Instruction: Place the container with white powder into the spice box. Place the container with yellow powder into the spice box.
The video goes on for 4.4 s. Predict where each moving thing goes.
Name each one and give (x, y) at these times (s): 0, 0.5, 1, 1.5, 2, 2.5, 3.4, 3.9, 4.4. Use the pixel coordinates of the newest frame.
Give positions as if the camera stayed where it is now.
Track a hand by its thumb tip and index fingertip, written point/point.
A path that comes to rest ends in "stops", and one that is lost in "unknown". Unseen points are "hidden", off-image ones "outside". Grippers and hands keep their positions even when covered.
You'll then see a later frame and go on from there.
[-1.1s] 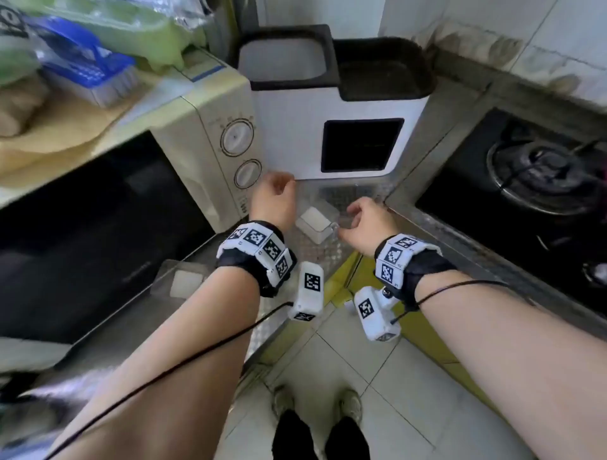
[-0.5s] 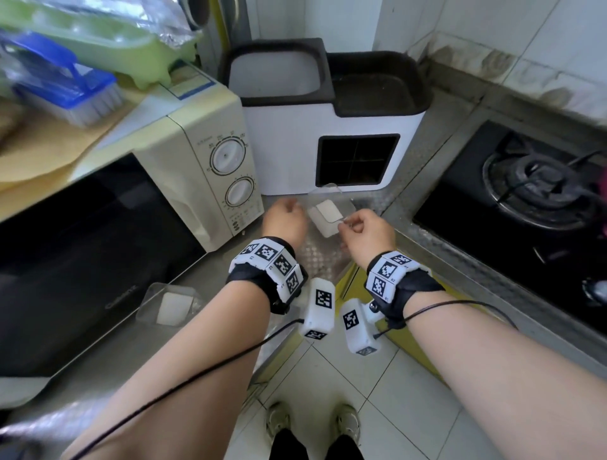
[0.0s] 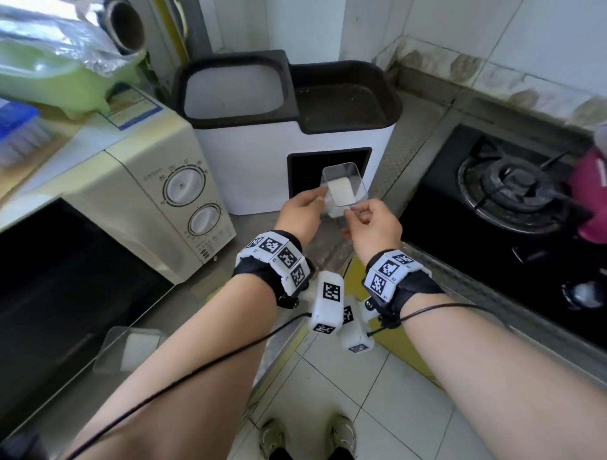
clear container with white powder: (342, 190) (350, 178) (342, 161) stops
clear container with yellow powder: hidden hidden hidden (232, 298) (222, 309) (255, 277) (318, 183) (310, 181) (306, 164)
left hand: (320, 198)/(326, 188) (328, 187)/(335, 174) (314, 186)/(321, 177) (226, 238)/(234, 224) (183, 306)/(184, 285) (229, 282)/(227, 262) (297, 204)/(301, 182) (286, 205)/(295, 186) (270, 213)/(277, 197)
right hand: (345, 208)/(349, 214) (352, 193)/(357, 198) (345, 178)/(361, 157) (268, 257)/(268, 251) (229, 333)/(245, 311) (268, 287)/(273, 283) (323, 212)/(325, 210) (309, 197)/(317, 199) (310, 191)/(320, 164)

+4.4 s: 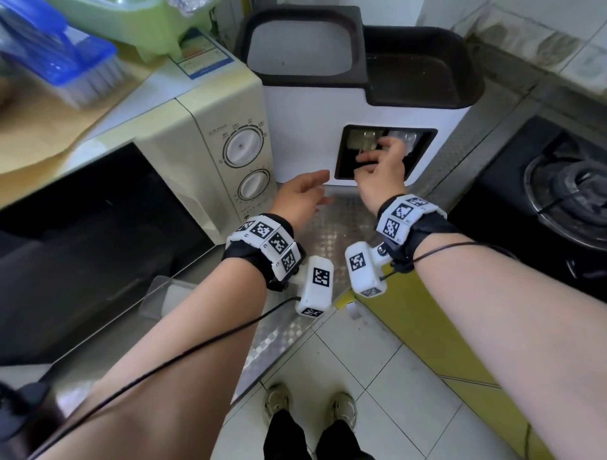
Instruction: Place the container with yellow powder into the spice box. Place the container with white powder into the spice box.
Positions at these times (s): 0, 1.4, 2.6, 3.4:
clear container with white powder: (169, 298) (180, 297) (361, 184) (356, 169)
left hand: (320, 188)/(328, 172) (145, 322)/(152, 302) (340, 198)/(346, 182) (333, 190)/(340, 175)
right hand: (364, 169)/(378, 142) (205, 309)/(208, 301) (358, 213)/(366, 213) (353, 183)/(360, 175)

